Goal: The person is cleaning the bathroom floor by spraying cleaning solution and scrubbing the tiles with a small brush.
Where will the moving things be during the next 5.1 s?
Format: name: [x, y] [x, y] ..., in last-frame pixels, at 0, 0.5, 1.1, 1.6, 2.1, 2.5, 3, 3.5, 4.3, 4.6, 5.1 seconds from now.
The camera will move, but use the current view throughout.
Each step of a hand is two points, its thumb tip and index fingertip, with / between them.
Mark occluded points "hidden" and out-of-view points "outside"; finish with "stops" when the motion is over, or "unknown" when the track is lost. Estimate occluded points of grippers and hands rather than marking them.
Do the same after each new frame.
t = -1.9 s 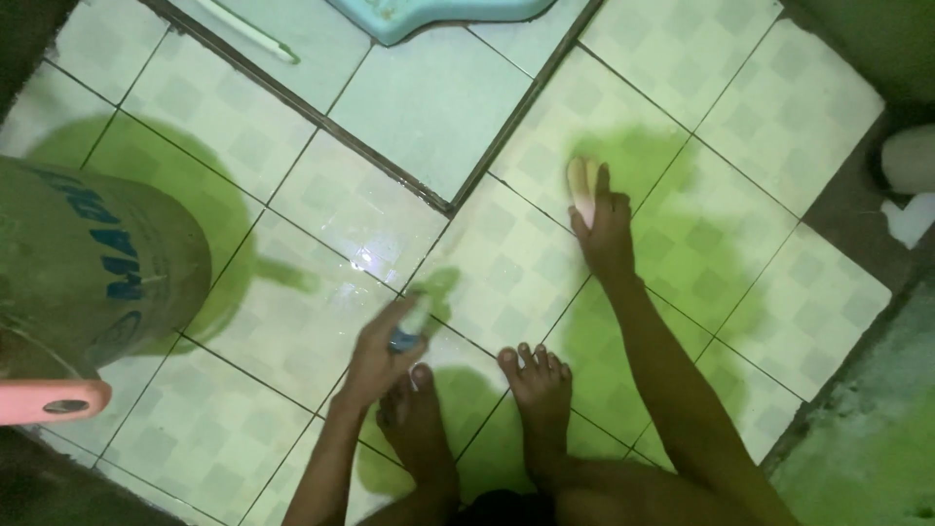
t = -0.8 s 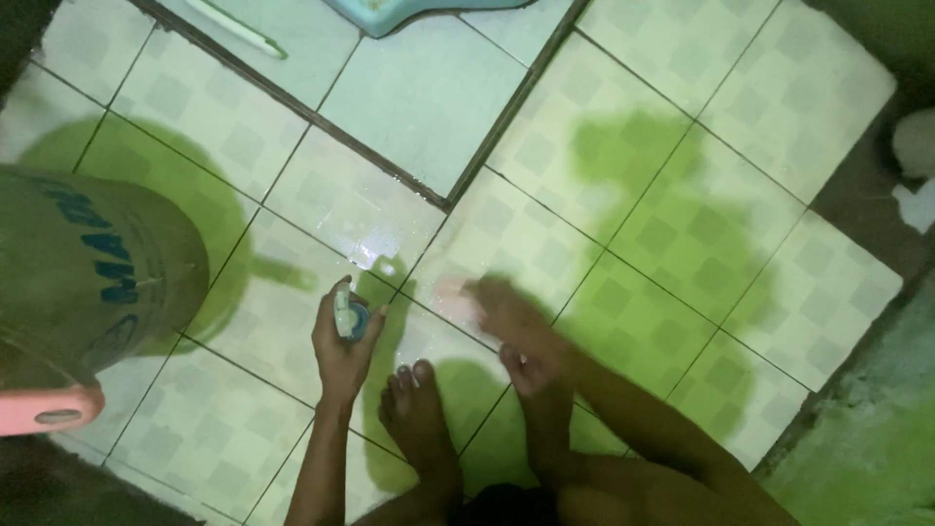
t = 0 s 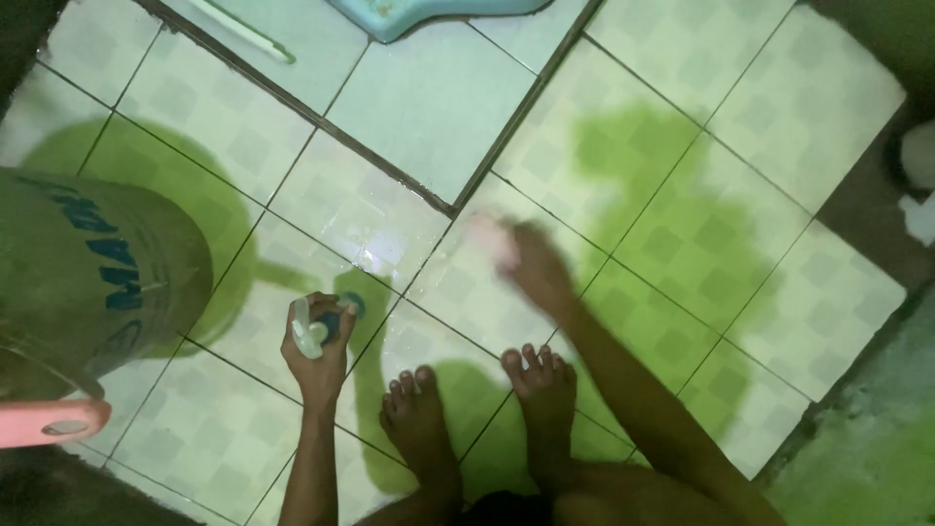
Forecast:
pink hand scrub brush: [494, 241] [449, 323] [443, 290] [584, 222] [617, 231] [523, 297] [656, 251] [532, 257] [529, 299] [491, 280] [729, 264]
right hand: [499, 267]/[512, 231] [468, 342]/[471, 296] [452, 304]/[453, 266] [565, 243]/[592, 214] [602, 255]/[621, 228] [518, 325]/[532, 290] [634, 265]/[662, 256] [528, 283]/[553, 256] [526, 317]/[546, 286] [494, 308]/[497, 270] [712, 267]/[742, 251]

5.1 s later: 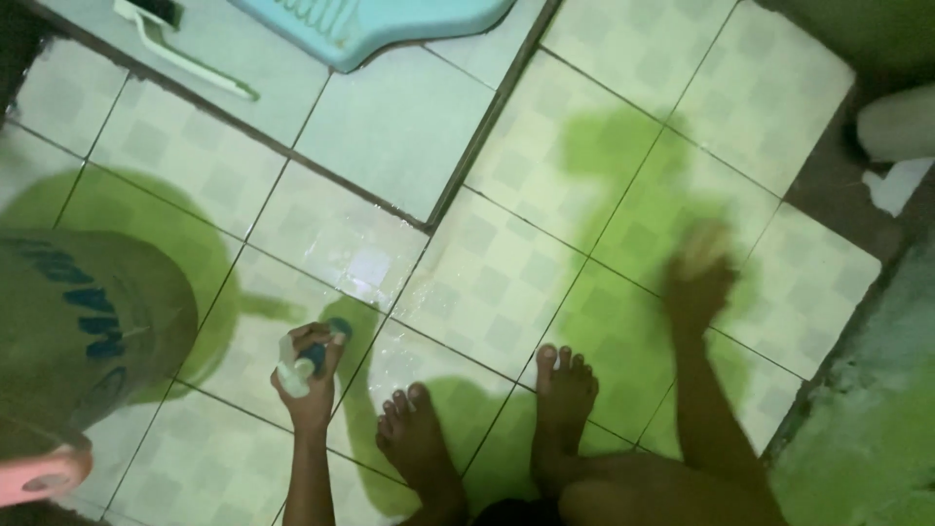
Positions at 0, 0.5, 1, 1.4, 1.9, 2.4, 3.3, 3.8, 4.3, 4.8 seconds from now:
small spray bottle with blue label: [310, 358] [305, 360] [306, 351] [306, 361] [312, 345] [410, 363] [331, 363] [303, 384] stops
pink hand scrub brush: [703, 251] [525, 187] [538, 133] [586, 64] [417, 347] [562, 208] [460, 273] [436, 300] [613, 100] [500, 294]
left hand: [340, 338]/[330, 337] [335, 336]/[328, 338] [333, 334]/[324, 331] [333, 338]/[328, 340] [344, 330]/[284, 313] [434, 364]/[438, 336] [346, 348]/[325, 323] [312, 363]/[287, 347] [316, 369]/[313, 356] [315, 365]/[314, 353]
right hand: [687, 256]/[713, 237] [528, 207]/[537, 172] [540, 158]/[554, 127] [569, 79]/[598, 76] [435, 353]/[426, 318] [556, 232]/[574, 193] [469, 299]/[461, 263] [458, 307]/[445, 278] [592, 107]/[630, 85] [514, 288]/[482, 279]

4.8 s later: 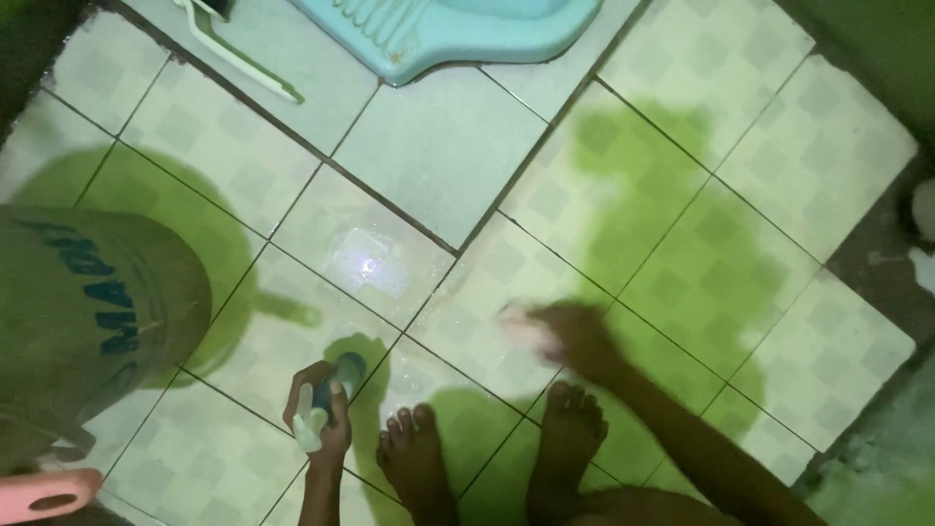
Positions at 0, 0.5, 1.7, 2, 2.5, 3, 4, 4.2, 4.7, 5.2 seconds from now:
pink hand scrub brush: [527, 329] [531, 222] [696, 142] [529, 249] [611, 94] [605, 108] [531, 213] [422, 389] [673, 172] [508, 358]
right hand: [542, 324]/[511, 311] [532, 238]/[542, 204] [670, 161]/[708, 137] [542, 260]/[530, 224] [593, 115]/[630, 81] [593, 126]/[631, 93] [530, 237]/[542, 195] [442, 385]/[413, 371] [644, 186]/[693, 156] [506, 352]/[500, 362]

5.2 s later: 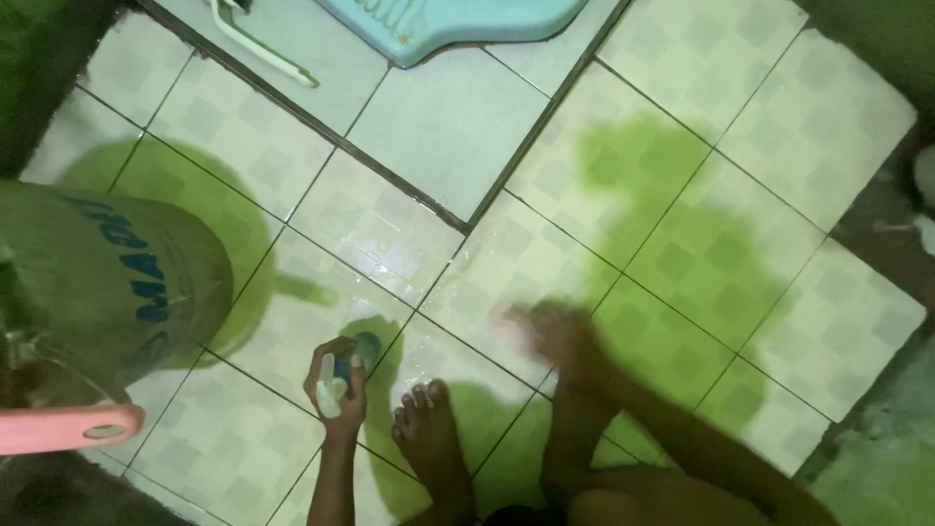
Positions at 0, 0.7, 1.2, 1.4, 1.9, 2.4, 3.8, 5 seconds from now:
pink hand scrub brush: [517, 327] [445, 360] [633, 134] [489, 263] [611, 151] [442, 331] [443, 326] [475, 384]
right hand: [514, 322]/[509, 332] [478, 339]/[440, 336] [613, 162]/[653, 116] [500, 290]/[505, 269] [592, 182]/[629, 140] [455, 345]/[433, 312] [451, 345]/[447, 302] [491, 389]/[479, 362]

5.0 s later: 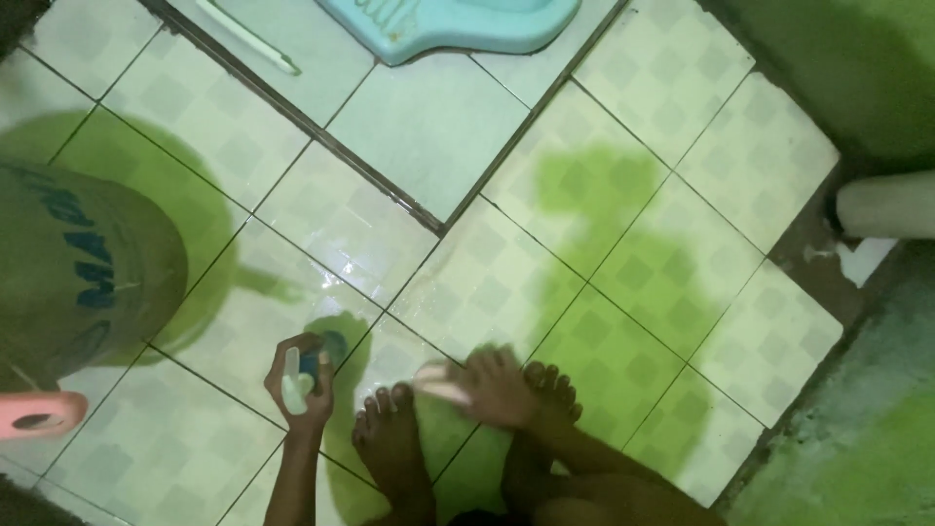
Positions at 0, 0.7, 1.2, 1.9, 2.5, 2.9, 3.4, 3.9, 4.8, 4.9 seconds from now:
small spray bottle with blue label: [305, 368] [303, 361] [298, 364] [308, 369] [305, 358] [308, 360] [307, 365] [307, 357] [319, 350] [330, 346]
pink hand scrub brush: [443, 384] [442, 348] [697, 167] [630, 106] [485, 257] [561, 155] [567, 140] [469, 264] [429, 317] [451, 286]
left hand: [321, 348]/[319, 338] [317, 344]/[318, 335] [314, 346]/[316, 335] [322, 351]/[322, 343] [320, 340]/[322, 333] [323, 343]/[323, 335] [324, 348]/[324, 338] [323, 341]/[326, 335] [339, 336]/[314, 312] [356, 338]/[332, 304]
right hand: [459, 389]/[448, 362] [457, 358]/[445, 324] [696, 159]/[704, 153] [611, 117]/[646, 102] [494, 271]/[491, 236] [544, 183]/[579, 147] [549, 160]/[576, 139] [480, 278]/[468, 238] [440, 331]/[420, 297] [462, 302]/[447, 271]

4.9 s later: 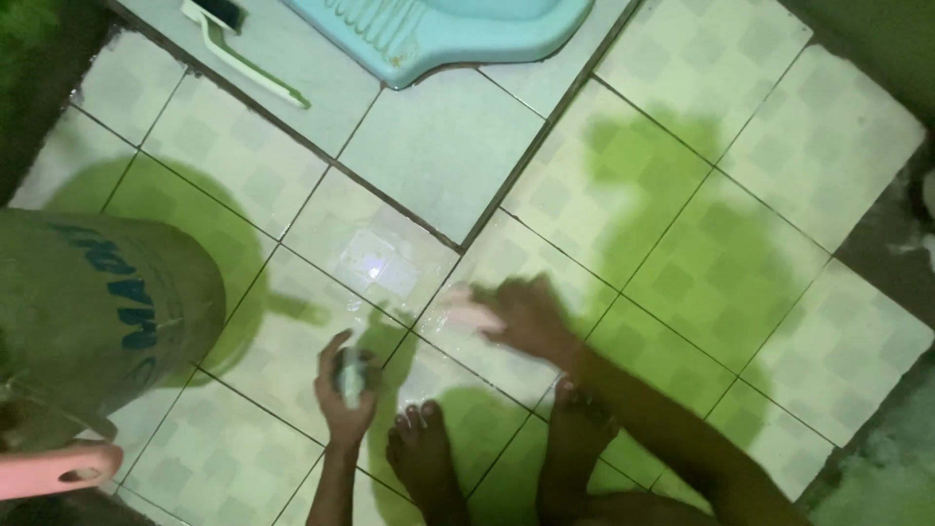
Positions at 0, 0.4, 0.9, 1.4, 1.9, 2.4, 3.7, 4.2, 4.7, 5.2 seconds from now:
small spray bottle with blue label: [352, 374] [446, 389] [426, 389] [424, 382] [421, 401] [398, 402] [385, 410] [340, 350] stops
pink hand scrub brush: [470, 308] [645, 193] [644, 207] [505, 294] [576, 139] [558, 175] [582, 215] [586, 251] [493, 338] [675, 189]
left hand: [377, 365]/[352, 333] [470, 388]/[469, 361] [463, 378]/[461, 374] [448, 376]/[440, 338] [447, 386]/[445, 374] [426, 383]/[431, 378] [407, 394]/[417, 388] [363, 327]/[368, 323] [370, 327]/[380, 329] [366, 328]/[376, 330]
right hand: [482, 324]/[466, 293] [628, 207]/[665, 178] [626, 218]/[664, 192] [519, 302]/[509, 264] [559, 156]/[596, 118] [554, 189]/[562, 152] [569, 233]/[602, 202] [566, 274]/[588, 245] [506, 367]/[517, 331] [646, 212]/[692, 184]

